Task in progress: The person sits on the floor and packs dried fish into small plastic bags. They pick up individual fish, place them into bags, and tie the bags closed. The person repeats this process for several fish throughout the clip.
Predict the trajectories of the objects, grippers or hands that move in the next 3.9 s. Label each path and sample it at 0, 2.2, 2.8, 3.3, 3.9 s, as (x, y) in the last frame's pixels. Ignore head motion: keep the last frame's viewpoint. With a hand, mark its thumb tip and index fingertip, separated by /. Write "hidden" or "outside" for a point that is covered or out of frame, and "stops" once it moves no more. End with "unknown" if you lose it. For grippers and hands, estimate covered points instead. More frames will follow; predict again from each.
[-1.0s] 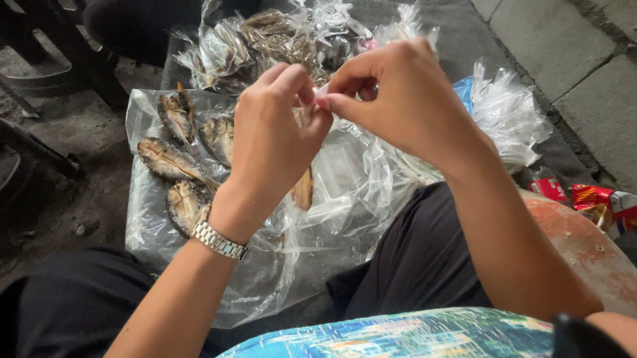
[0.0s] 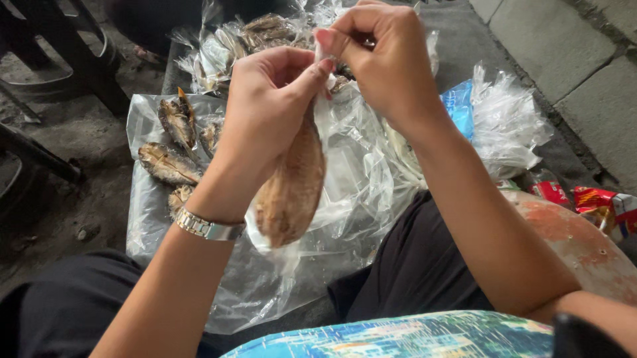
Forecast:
knotted clear bag of dried fish: (292, 179) (307, 184) (304, 94) (304, 115) (325, 115)
left hand: (330, 59)/(331, 64) (359, 45)/(359, 89) outside (279, 85)/(298, 100) (312, 120)/(310, 127)

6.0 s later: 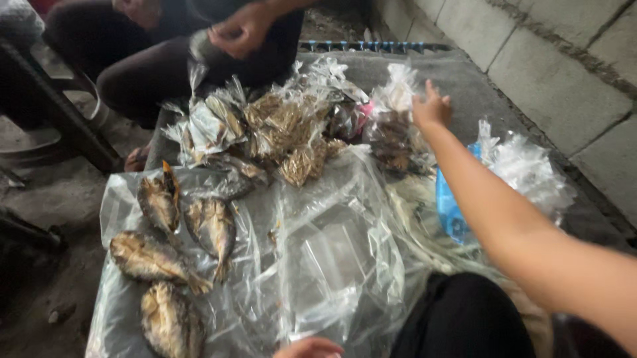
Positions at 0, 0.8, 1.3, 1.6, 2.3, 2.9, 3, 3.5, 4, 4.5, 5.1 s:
small clear plastic bag: (330, 259) (330, 259) (282, 235) (280, 253) (273, 252) (265, 271) (258, 274) (275, 263) (242, 295) (228, 345) (242, 318)
left hand: (334, 332)/(338, 329) (297, 297)/(297, 286) (302, 226)/(272, 157) (288, 217)/(279, 212) (262, 195)/(266, 209) (259, 195)/(258, 218) (259, 191)/(255, 219) (286, 188)/(276, 200) (269, 157)/(278, 183) (267, 152)/(283, 179) (264, 170)/(277, 196)
right hand: (411, 99)/(425, 84) (343, 211)/(355, 203) (308, 205)/(311, 198) (322, 172)/(332, 169) (345, 160)/(339, 165) (333, 175)/(330, 183) (334, 199)/(322, 197) (316, 174)/(315, 184) (314, 137)/(314, 166) (294, 154)/(296, 175) (297, 166)/(304, 187)

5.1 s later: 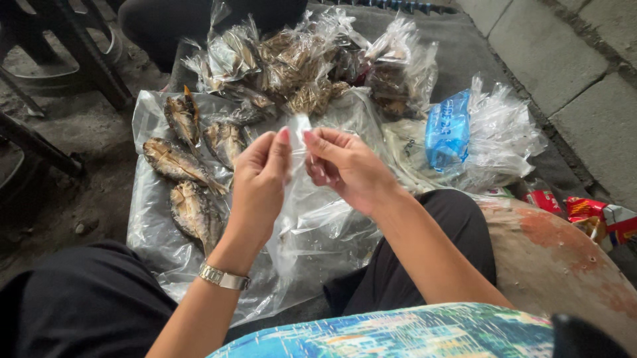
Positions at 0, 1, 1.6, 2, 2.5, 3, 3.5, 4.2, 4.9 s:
small clear plastic bag: (298, 174) (301, 192) (306, 191) (292, 199) (292, 208) (284, 208) (286, 210) (299, 211) (220, 153)
left hand: (282, 134)/(292, 160) (288, 153)/(282, 162) (298, 159)/(287, 156) (272, 171)/(268, 166) (279, 183)/(273, 174) (267, 196)/(262, 187) (273, 192)/(268, 181) (278, 218)/(291, 190) (200, 159)/(202, 140)
right hand: (312, 131)/(317, 151) (326, 128)/(336, 147) (315, 141)/(317, 129) (298, 167)/(307, 156) (292, 185)/(298, 188) (288, 196)/(293, 184) (291, 202)/(303, 185) (314, 194)/(317, 191) (224, 223)/(237, 223)

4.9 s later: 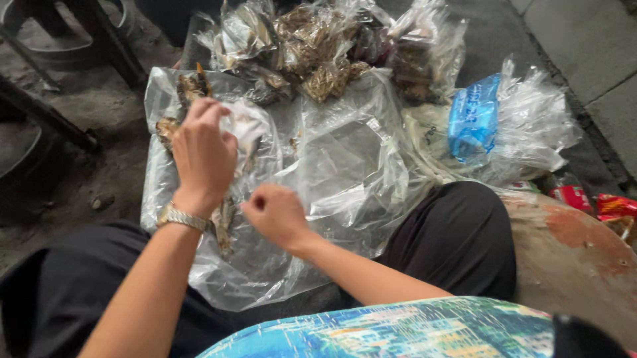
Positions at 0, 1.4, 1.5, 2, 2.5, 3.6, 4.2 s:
small clear plastic bag: (244, 129) (272, 152) (274, 151) (257, 153) (248, 182) (238, 165) (243, 159)
split dried fish: (221, 214) (296, 175) (294, 175) (305, 167) hidden (231, 185) (237, 174)
left hand: (224, 134)/(227, 115) (256, 160)/(262, 134) (256, 163)/(268, 134) (286, 175)/(309, 146) (302, 193)/(326, 164) (229, 173)/(238, 135) (229, 164)/(242, 122)
right hand: (245, 201)/(257, 202) (353, 183)/(345, 189) (351, 182)/(342, 188) (341, 178)/(333, 188) (315, 175)/(314, 188) (229, 227)/(241, 204) (223, 224)/(243, 190)

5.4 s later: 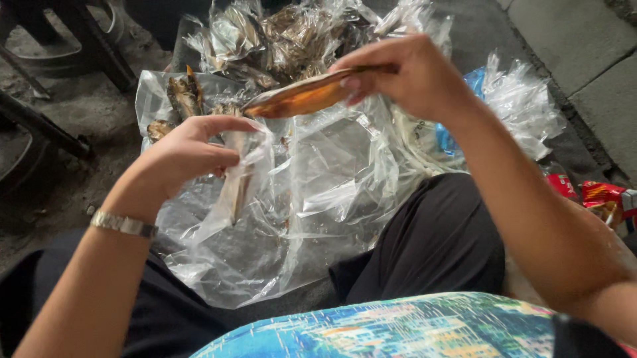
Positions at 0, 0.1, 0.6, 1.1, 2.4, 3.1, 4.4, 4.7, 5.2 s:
small clear plastic bag: (239, 179) (242, 179) (246, 185) (242, 174) (272, 102) (297, 141) (288, 165) (308, 160) (321, 164)
split dried fish: (240, 189) (244, 189) (253, 185) (242, 177) (282, 135) (295, 178) (275, 210) (275, 228) (314, 217)
split dried fish: (304, 96) (295, 107) (264, 167) (248, 165) (278, 128) (299, 179) (281, 208) (280, 229) (319, 220)
left hand: (240, 162)/(255, 130) (246, 161)/(261, 130) (272, 153)/(286, 130) (251, 146)/(278, 117) (288, 164)/(274, 129) (298, 140)/(318, 156) (291, 152)/(304, 173) (307, 165)/(315, 188) (324, 175)/(359, 163)
right hand: (345, 83)/(334, 76) (330, 87)/(313, 75) (289, 119)/(288, 126) (268, 148)/(246, 131) (294, 28)/(295, 25) (322, 46)/(300, 61) (293, 102)/(310, 115) outside/(363, 16) (302, 77)/(315, 100)

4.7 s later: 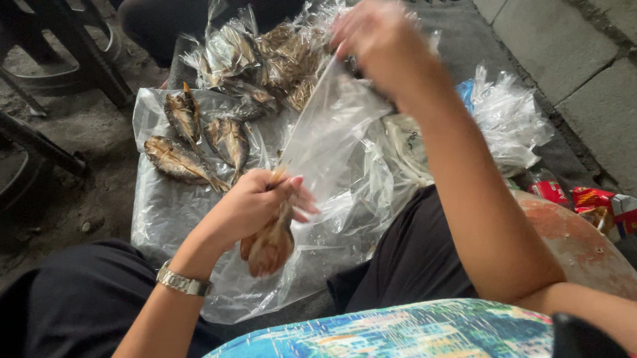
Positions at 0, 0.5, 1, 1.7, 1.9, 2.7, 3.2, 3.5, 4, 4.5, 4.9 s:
small clear plastic bag: (299, 174) (311, 178) (303, 150) (304, 194) (293, 192) (359, 203) (310, 175) (296, 197) (291, 181) (321, 188) (313, 221)
split dried fish: (268, 242) (306, 230) (289, 218) (305, 222) (293, 217) (373, 237) (315, 185) (317, 188) (321, 194) (327, 202) (313, 245)
split dried fish: (272, 244) (310, 233) (295, 221) (312, 223) (301, 219) (378, 240) (318, 187) (321, 190) (325, 196) (331, 203) (318, 246)
left hand: (299, 179)/(307, 200) (315, 189)/(348, 176) (307, 132)/(316, 168) (298, 147)/(313, 137) (296, 134)/(312, 131) (319, 110)/(333, 102) (280, 110)/(287, 110) (288, 183)/(289, 171) (314, 165)/(304, 163) (292, 110)/(300, 114) (316, 130)/(338, 149)
right hand: (341, 17)/(347, 37) (290, 96)/(304, 117) (332, 106)/(339, 41) (334, 119)/(358, 146) (330, 93)/(350, 124) (320, 108)/(295, 109) (292, 115)/(290, 114) (307, 169)/(301, 164) (316, 164)/(312, 153) (323, 122)/(318, 110) (327, 113)/(315, 118)

